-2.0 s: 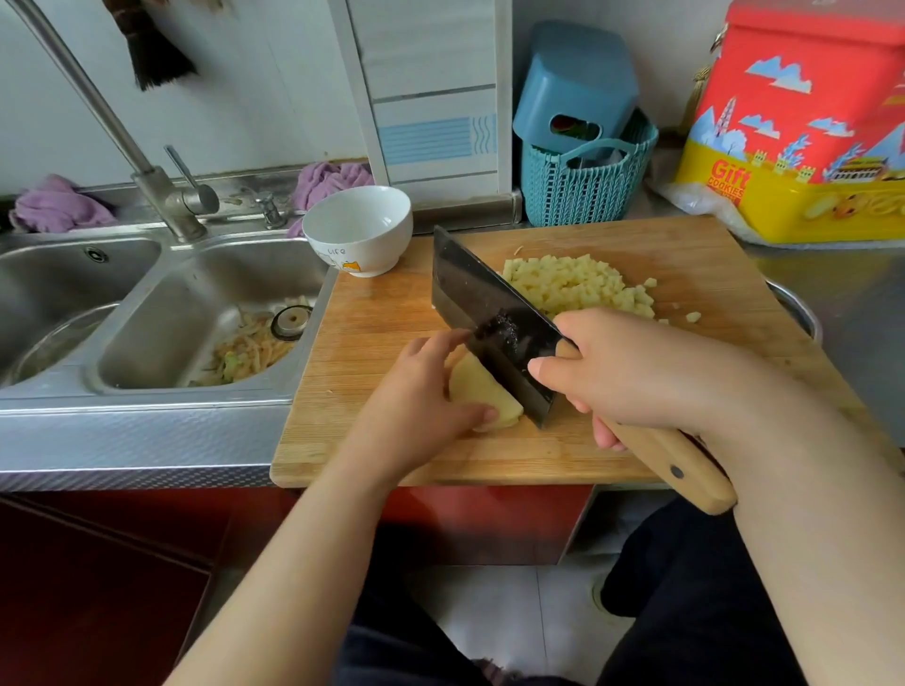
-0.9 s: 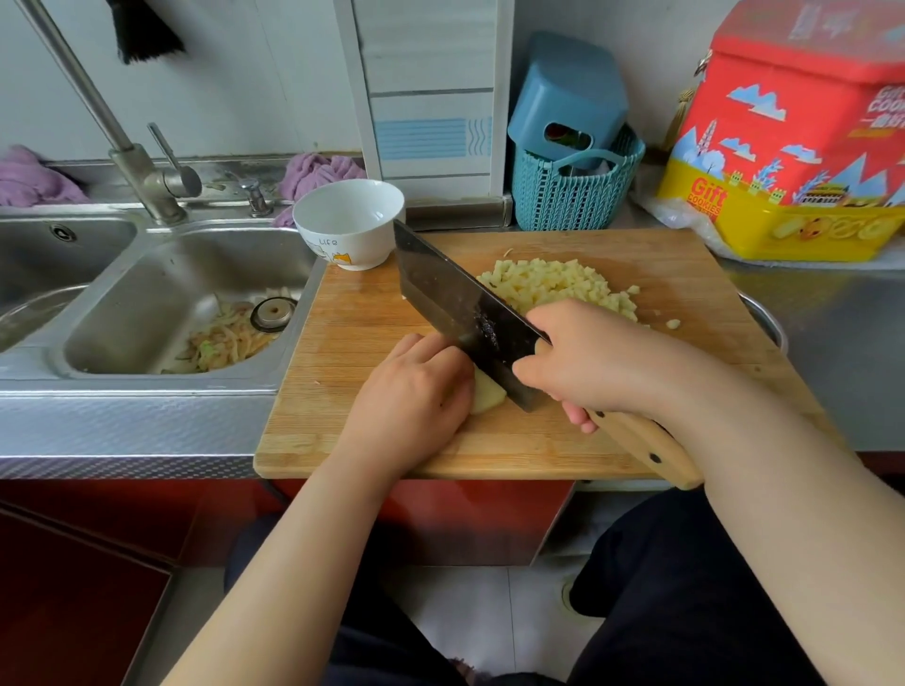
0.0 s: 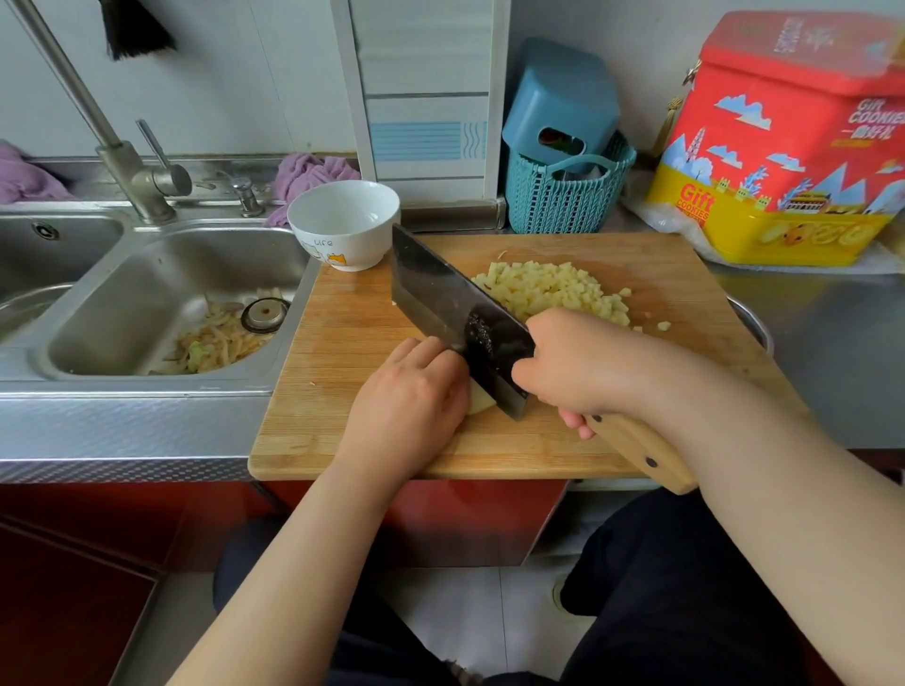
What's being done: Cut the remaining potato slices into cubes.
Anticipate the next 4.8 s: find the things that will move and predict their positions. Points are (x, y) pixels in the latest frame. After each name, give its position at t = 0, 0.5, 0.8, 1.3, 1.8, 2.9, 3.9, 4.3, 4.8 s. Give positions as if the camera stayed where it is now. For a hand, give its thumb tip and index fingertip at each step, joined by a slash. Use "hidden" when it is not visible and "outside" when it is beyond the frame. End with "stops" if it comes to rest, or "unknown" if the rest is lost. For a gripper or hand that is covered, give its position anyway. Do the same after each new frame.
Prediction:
cleaver with wooden handle: (481, 331) (484, 328) (468, 333) (497, 332) (464, 337) (460, 338) (467, 338) (456, 346) (452, 353)
stack of potato slices: (477, 396) (474, 397) (470, 398) (467, 396) (463, 401) (459, 403) stops
left hand: (455, 374)/(453, 379) (452, 374)/(449, 378) (453, 376)/(449, 378) (447, 384)/(446, 386) (446, 388)/(446, 387) (441, 393)/(441, 392) (436, 397)/(433, 400) stops
right hand: (523, 360)/(530, 360) (529, 359)/(544, 371) (515, 364)/(518, 358) (541, 365)/(544, 374) (516, 364)/(516, 370) (506, 363)/(516, 375) (516, 364)/(531, 383) (501, 369)/(519, 388) (503, 377)/(515, 390)

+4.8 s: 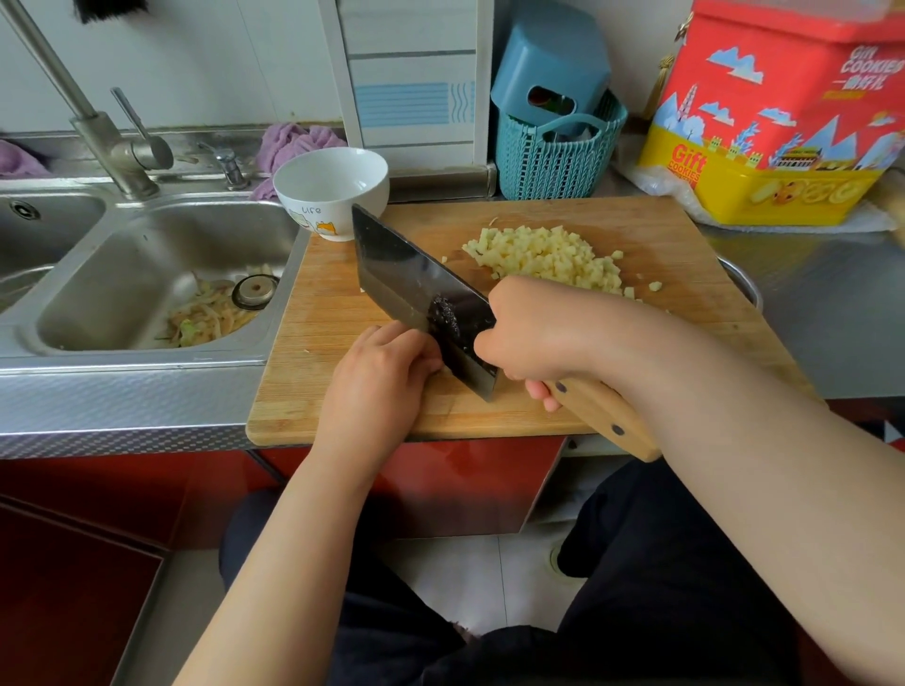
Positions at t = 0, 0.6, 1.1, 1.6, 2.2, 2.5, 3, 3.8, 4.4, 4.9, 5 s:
cleaver with wooden handle: (444, 311) (456, 321) (438, 322) (465, 295) (542, 264) (551, 263) (526, 278) (472, 280) (475, 268) (463, 285) (474, 284)
stack of potato slices: (447, 361) (447, 362) (447, 362) (447, 362) (457, 358) (469, 338) (452, 326) (448, 325) stops
left hand: (427, 362)/(427, 362) (446, 191)/(450, 200) (482, 312)/(444, 325) (565, 187)/(530, 225) (432, 376)/(497, 319) (450, 360)/(494, 320) (467, 334)/(425, 308) (458, 329)/(449, 328) (451, 329)/(444, 326) stops
right hand: (496, 335)/(508, 346) (480, 335)/(504, 355) (456, 350)/(476, 355) (495, 327)/(508, 319) (562, 293)/(594, 301) (569, 291)/(597, 280) (542, 300)/(560, 320) (511, 307)/(519, 316) (522, 300)/(538, 310) (506, 309)/(518, 320) (517, 301)/(527, 313)

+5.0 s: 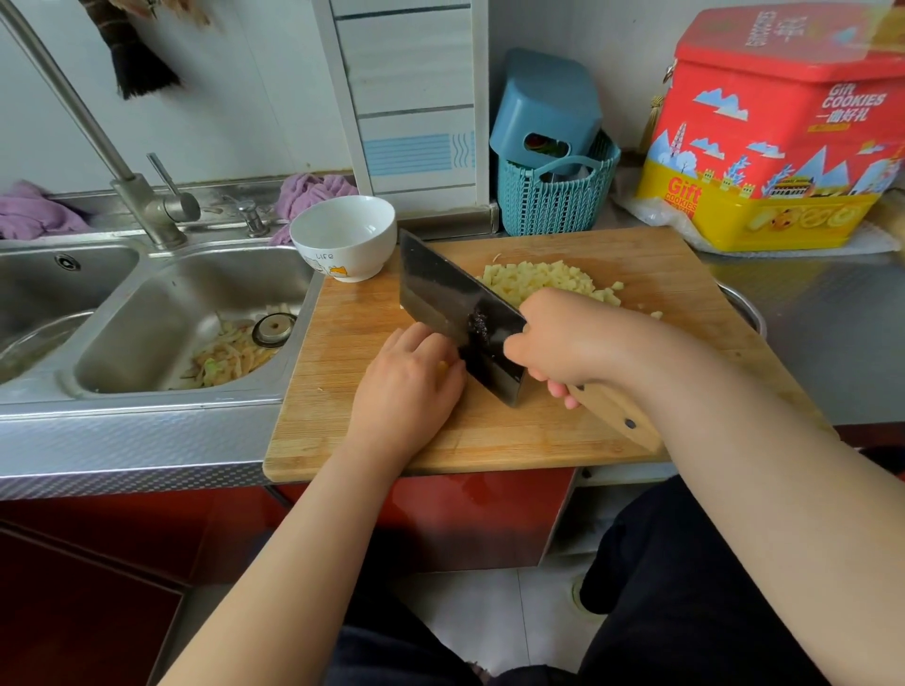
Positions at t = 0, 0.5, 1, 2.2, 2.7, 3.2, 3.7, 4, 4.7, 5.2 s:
cleaver with wooden handle: (475, 322) (465, 317) (469, 327) (476, 330) (451, 334) (466, 334) (441, 336) (436, 345) (428, 338) (445, 341)
stack of potato slices: (447, 368) (446, 374) hidden hidden hidden hidden (436, 390) hidden hidden hidden
left hand: (454, 366)/(447, 364) (450, 370)/(446, 368) (453, 371)/(443, 370) (448, 374)/(440, 373) (438, 376)/(434, 375) (440, 376)/(432, 375) (432, 381)/(425, 379) (433, 382)/(424, 381) stops
right hand: (516, 338)/(526, 349) (509, 337)/(526, 350) (511, 343)/(527, 360) (518, 343)/(530, 361) (496, 350)/(512, 366) (508, 353)/(517, 373) (484, 354)/(503, 379) (479, 367)/(497, 379) (479, 358)/(495, 375) (495, 364)/(499, 373)

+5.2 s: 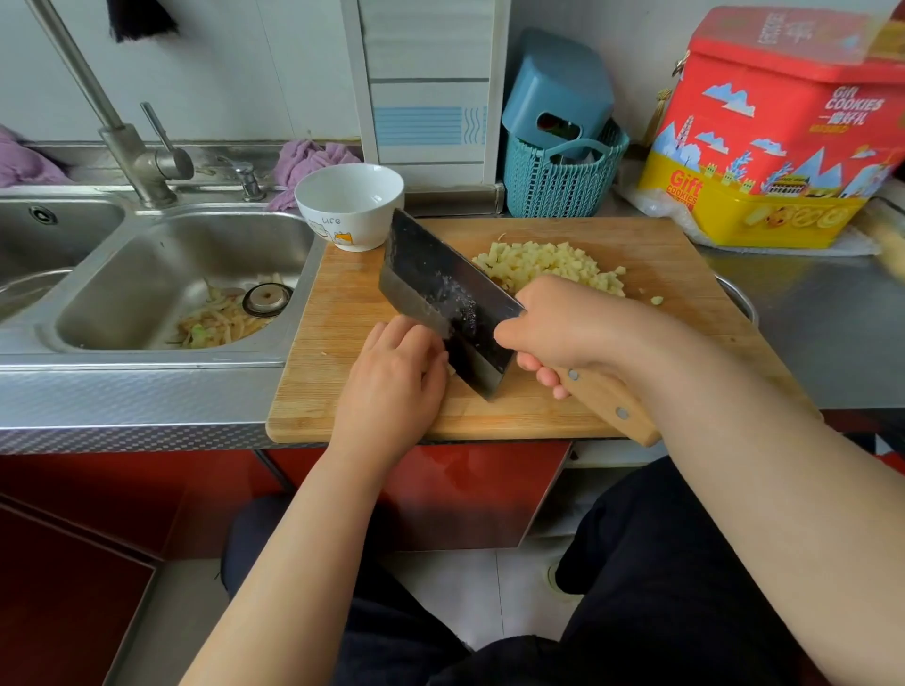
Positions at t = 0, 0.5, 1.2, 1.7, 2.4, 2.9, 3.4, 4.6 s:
cleaver with wooden handle: (460, 308) (438, 303) (452, 312) (448, 300) (427, 322) (455, 315) (564, 261) (597, 258)
white ceramic bowl: (349, 205) (349, 205) (349, 205) (349, 205) (349, 205) (349, 205) (349, 205) (375, 217)
stack of potato slices: hidden (439, 366) (435, 368) (430, 359) (429, 372) (422, 365) (476, 342) (465, 343)
left hand: (438, 355)/(432, 355) (418, 354)/(423, 354) (416, 351)/(421, 359) (405, 352)/(411, 353) (404, 354)/(408, 352) (437, 368)/(429, 360) (486, 338)/(479, 325) (364, 230)/(340, 232)
right hand: (508, 333)/(511, 343) (490, 323)/(506, 337) (496, 336)/(502, 342) (495, 324)/(494, 333) (471, 340)/(491, 354) (500, 344)/(497, 341) (577, 305)/(580, 323) (591, 326)/(602, 338)

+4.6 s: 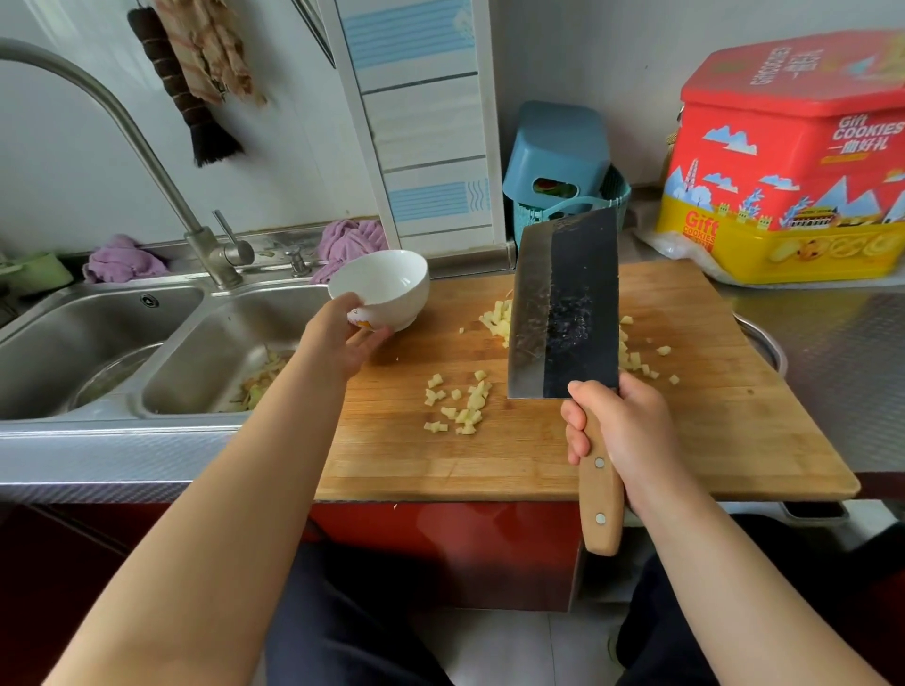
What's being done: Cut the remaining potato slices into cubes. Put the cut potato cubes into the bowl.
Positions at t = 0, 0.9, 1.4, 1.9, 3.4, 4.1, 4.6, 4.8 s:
cleaver with wooden handle: (568, 320) (554, 246) (485, 246) (489, 315) (593, 320) (770, 340) (659, 345) (616, 344)
white ceramic bowl: (380, 290) (419, 312) stops
pile of diced potato: (498, 321) (498, 321) (498, 321) (498, 321) (498, 321) (498, 321) (587, 342) (576, 339)
left hand: (370, 302)/(354, 304) (395, 312)/(397, 309) (415, 288)/(418, 282) (488, 292)/(507, 237) (429, 241)/(422, 260) (554, 267)/(529, 275) (561, 274)/(545, 293) (564, 278)/(548, 288)
right hand: (569, 387)/(578, 399) (561, 320)/(572, 365) (520, 306)/(534, 287) (478, 344)/(525, 293) (625, 360)/(642, 339) (802, 362)/(800, 366) (696, 367)/(688, 368) (644, 365)/(636, 362)

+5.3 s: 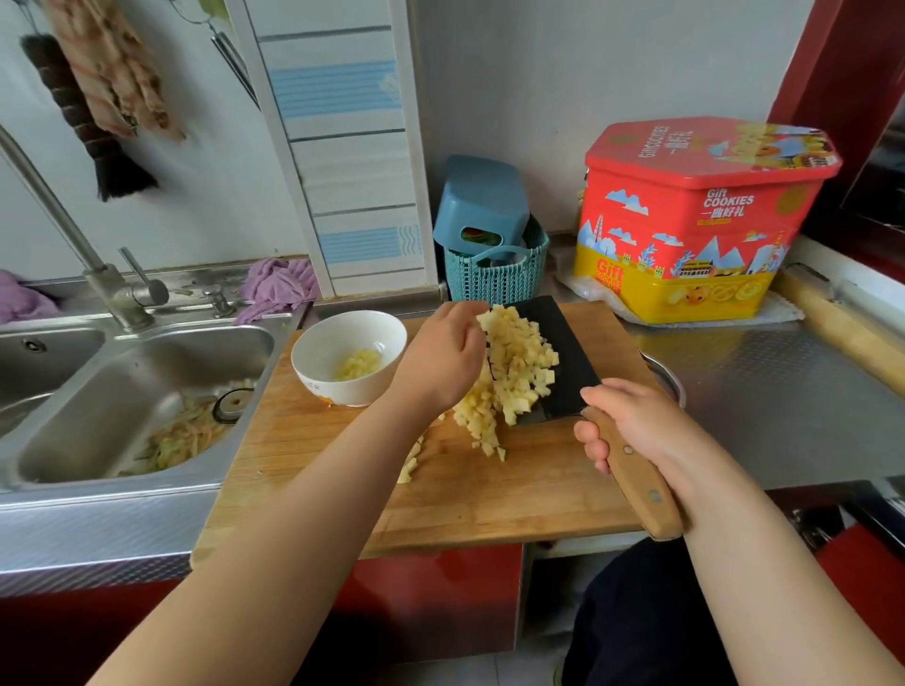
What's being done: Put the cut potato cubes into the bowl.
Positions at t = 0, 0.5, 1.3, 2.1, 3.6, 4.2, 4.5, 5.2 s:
cleaver with wooden handle: (544, 368) (463, 344) (425, 355) (431, 350) (412, 317) (422, 277) (460, 284) (561, 367)
pile of diced potato: (509, 365) (405, 317) (399, 380) (404, 378) (442, 403) stops
left hand: (477, 319)/(485, 299) (478, 357)/(485, 328) (385, 322)/(386, 319) (360, 325)/(360, 339) (404, 302)/(413, 270) (376, 351)/(386, 321) (326, 331)/(342, 342) (360, 422)/(356, 403)
right hand: (576, 391)/(573, 396) (482, 361)/(481, 369) (460, 363)/(470, 367) (471, 355)/(479, 362) (429, 331)/(431, 335) (437, 311)/(449, 290) (481, 322)/(490, 299) (587, 394)/(588, 389)

